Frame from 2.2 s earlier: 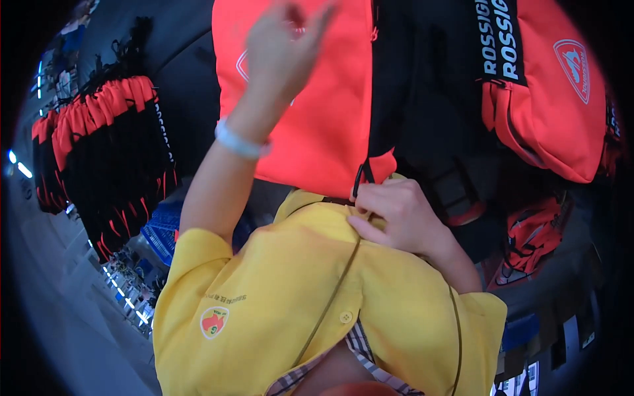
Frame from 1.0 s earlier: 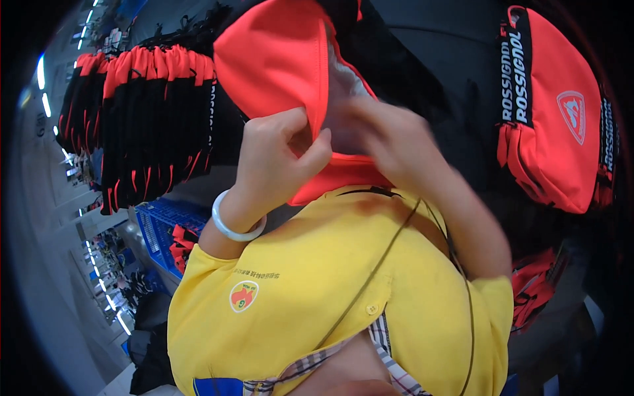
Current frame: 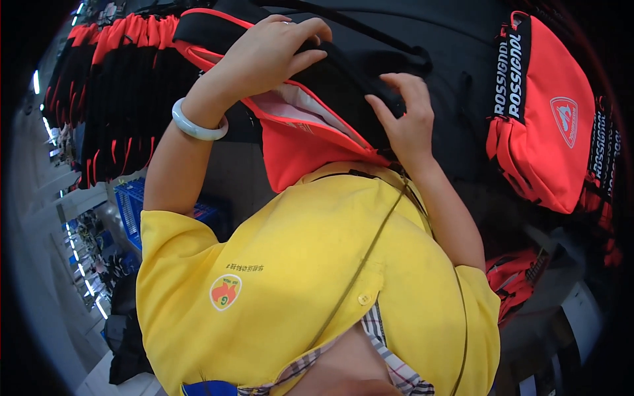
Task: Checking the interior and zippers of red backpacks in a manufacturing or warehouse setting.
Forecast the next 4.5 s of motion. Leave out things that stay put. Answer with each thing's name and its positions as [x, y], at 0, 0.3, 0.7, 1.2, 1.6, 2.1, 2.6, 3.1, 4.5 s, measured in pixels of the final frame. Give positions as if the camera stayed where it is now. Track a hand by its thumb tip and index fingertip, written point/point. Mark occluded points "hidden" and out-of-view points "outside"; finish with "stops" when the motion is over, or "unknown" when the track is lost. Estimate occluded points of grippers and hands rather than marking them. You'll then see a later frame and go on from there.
red and black backpack: [312, 99] [313, 107] [315, 112] [313, 97] [314, 96] [325, 86] [334, 89] [331, 99] [320, 96]
left hand: [320, 51]/[322, 37] [318, 52]/[320, 43] [312, 85]/[323, 68] [249, 77]/[241, 61] [284, 87]/[300, 120] [320, 101]/[343, 121] [338, 89]/[367, 107] [319, 128]/[337, 124] [244, 120]/[260, 119]
right hand: [373, 96]/[385, 80] [366, 96]/[368, 86] [388, 93]/[363, 90] [401, 136]/[382, 112] [405, 141]/[416, 131] [421, 140]/[435, 135] [429, 144]/[440, 140] [428, 169]/[437, 160] [419, 128]/[415, 120]

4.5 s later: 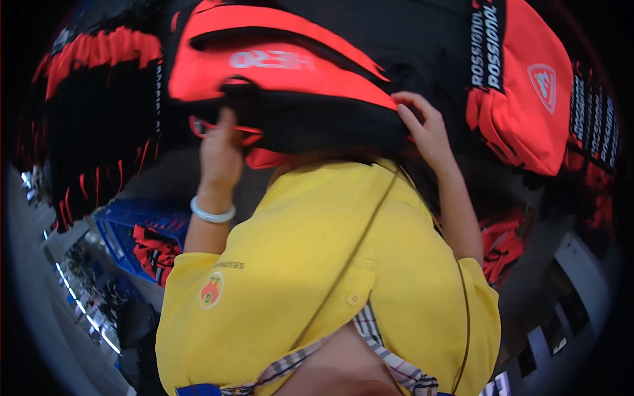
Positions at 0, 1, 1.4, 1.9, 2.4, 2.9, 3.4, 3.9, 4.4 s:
red and black backpack: [292, 89] [280, 84] [286, 78] [295, 71] [371, 63] [363, 88] [413, 65] [443, 119] [479, 149]
left hand: [214, 127]/[230, 123] [160, 90]/[177, 73] [174, 66]/[196, 57] [253, 72]/[267, 69] [356, 88]/[362, 65] [441, 4]/outside outside unknown
right hand: [400, 108]/[394, 100] [384, 128]/[386, 94] [401, 96]/[393, 81] [444, 105]/[442, 77] [431, 26]/[438, 1] [486, 76]/[465, 69] [584, 124]/[561, 98] unknown

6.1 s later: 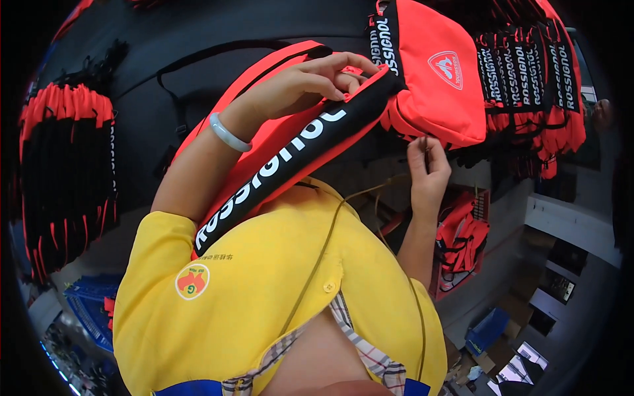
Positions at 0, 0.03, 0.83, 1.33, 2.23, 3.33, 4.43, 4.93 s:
red and black backpack: [287, 144] [286, 145] [278, 146] [281, 145] [285, 141] [281, 140] [357, 141] [281, 94]
small black thread snips: [426, 153] [429, 151] [423, 110] [392, 105] [397, 112] [407, 121] hidden hidden
left hand: [336, 96]/[376, 76] [336, 95]/[375, 75] [348, 95]/[363, 76] [346, 96]/[363, 76] [370, 104]/[367, 88] [365, 137]/[382, 77] [435, 144]/[419, 82] unknown
right hand: [407, 149]/[410, 144] [409, 146]/[409, 143] [392, 97]/[398, 97] [381, 106]/[402, 102] [385, 112]/[403, 111] [392, 120]/[408, 114] [500, 90]/[470, 99] [545, 41]/[475, 43]

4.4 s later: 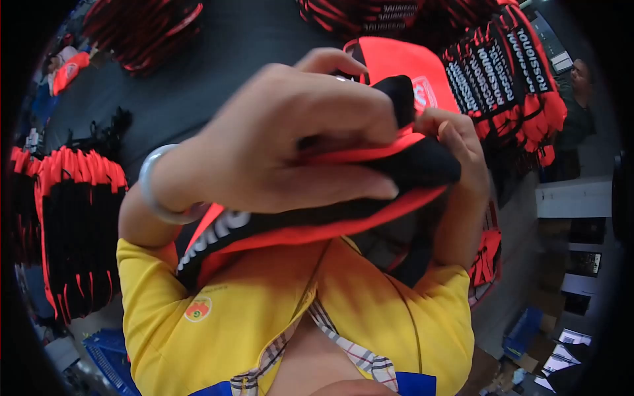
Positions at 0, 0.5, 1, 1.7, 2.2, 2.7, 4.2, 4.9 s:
red and black backpack: [322, 198] [256, 189] [224, 157] [185, 145] [216, 129] [238, 148] [264, 166] [267, 173]
left hand: [363, 194]/[342, 155] [132, 105]/[127, 129] [92, 47]/[115, 51] [65, 117]/[77, 132] [107, 100]/[113, 117] [183, 188]/[174, 158] [231, 214]/[210, 177] [239, 227]/[231, 194]
right hand: [441, 118]/[422, 133] [443, 72]/[391, 99] [191, 83]/[190, 70] [256, 100]/[236, 108] [248, 46]/[263, 44] [288, 194]/[269, 184] [260, 222]/[258, 215] [272, 230]/[283, 230]

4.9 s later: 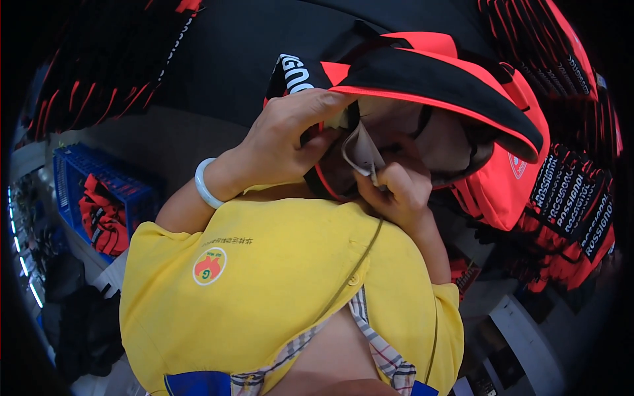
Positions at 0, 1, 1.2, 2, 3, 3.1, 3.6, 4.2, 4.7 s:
red and black backpack: [406, 109] [405, 113] [399, 118] [468, 11] [422, 128] [422, 129] [452, 144] [453, 83] [442, 80]
left hand: [321, 132]/[352, 94] [353, 111]/[351, 64] [358, 63]/[352, 6] [546, 95]/[534, 49] [489, 112]/[474, 145] [491, 128]/[477, 152] [477, 143]/[465, 131] outside outside
right hand: [356, 164]/[373, 176] [435, 135]/[430, 130] [497, 65]/[529, 57] unknown

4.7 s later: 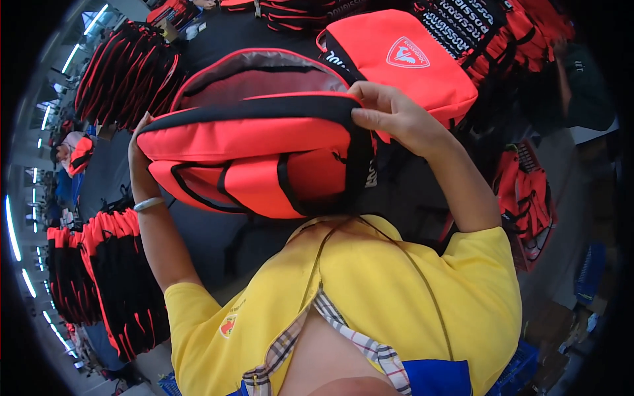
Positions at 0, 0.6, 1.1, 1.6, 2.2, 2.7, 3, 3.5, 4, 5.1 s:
red and black backpack: [260, 144] [276, 130] [261, 166] [253, 188] [282, 195] [268, 174] [274, 174] [290, 176] [303, 179] [315, 176]
left hand: [141, 126]/[153, 117] [143, 115]/[150, 105] [205, 186]/[221, 164] [239, 159]/[247, 150] [257, 162]/[264, 156] [247, 208]/[227, 187] [254, 202]/[224, 178] [268, 196]/[254, 148] [272, 200]/[264, 164] [272, 196]/[263, 166]
right hand: [347, 119]/[338, 114] [379, 60]/[367, 54] [349, 19]/[341, 27] [297, 191]/[271, 187] [336, 207]/[303, 207] [326, 194]/[292, 187] [316, 206]/[294, 202] [324, 179]/[293, 148] [332, 207]/[316, 201] [335, 163]/[329, 156]

